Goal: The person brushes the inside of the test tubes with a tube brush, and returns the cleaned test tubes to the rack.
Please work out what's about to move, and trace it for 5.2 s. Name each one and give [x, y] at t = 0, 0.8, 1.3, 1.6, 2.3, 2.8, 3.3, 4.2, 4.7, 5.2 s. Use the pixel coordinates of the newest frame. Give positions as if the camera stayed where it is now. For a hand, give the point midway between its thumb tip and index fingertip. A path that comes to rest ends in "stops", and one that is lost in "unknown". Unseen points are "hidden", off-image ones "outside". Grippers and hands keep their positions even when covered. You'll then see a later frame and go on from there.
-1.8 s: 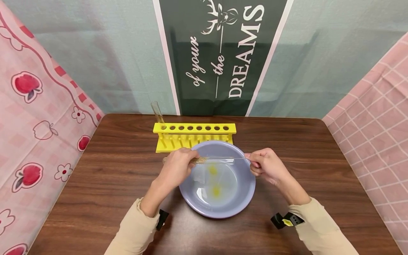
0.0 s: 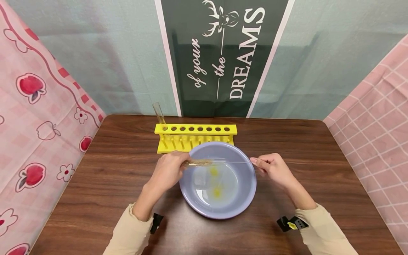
clear glass test tube: [193, 163] [189, 164] [186, 166] [185, 167] [178, 167] [175, 168] [174, 168] [161, 136] [161, 125] [174, 110]
wire-handled tube brush: [220, 162] [223, 164] [226, 165] [228, 165] [235, 165] [238, 165] [249, 164] [255, 170] [251, 173] [249, 173]
left hand: [189, 165] [186, 166] [184, 168] [183, 169] [175, 171] [172, 172] [167, 171] [159, 149] [167, 131] [180, 116]
right hand: [263, 168] [267, 167] [268, 170] [270, 172] [277, 171] [281, 170] [297, 168] [298, 178] [292, 180] [289, 180]

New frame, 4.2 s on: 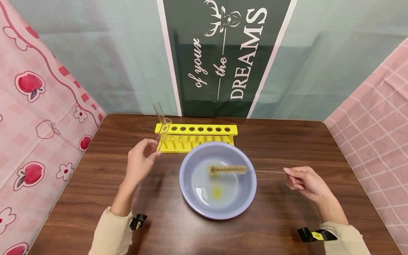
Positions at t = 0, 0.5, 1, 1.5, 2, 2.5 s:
clear glass test tube: [162, 136] [162, 125] [175, 110] [177, 112] [182, 121] hidden
left hand: [160, 149] [167, 131] [181, 116] [183, 119] [185, 126] unknown
right hand: [298, 179] [292, 181] stops

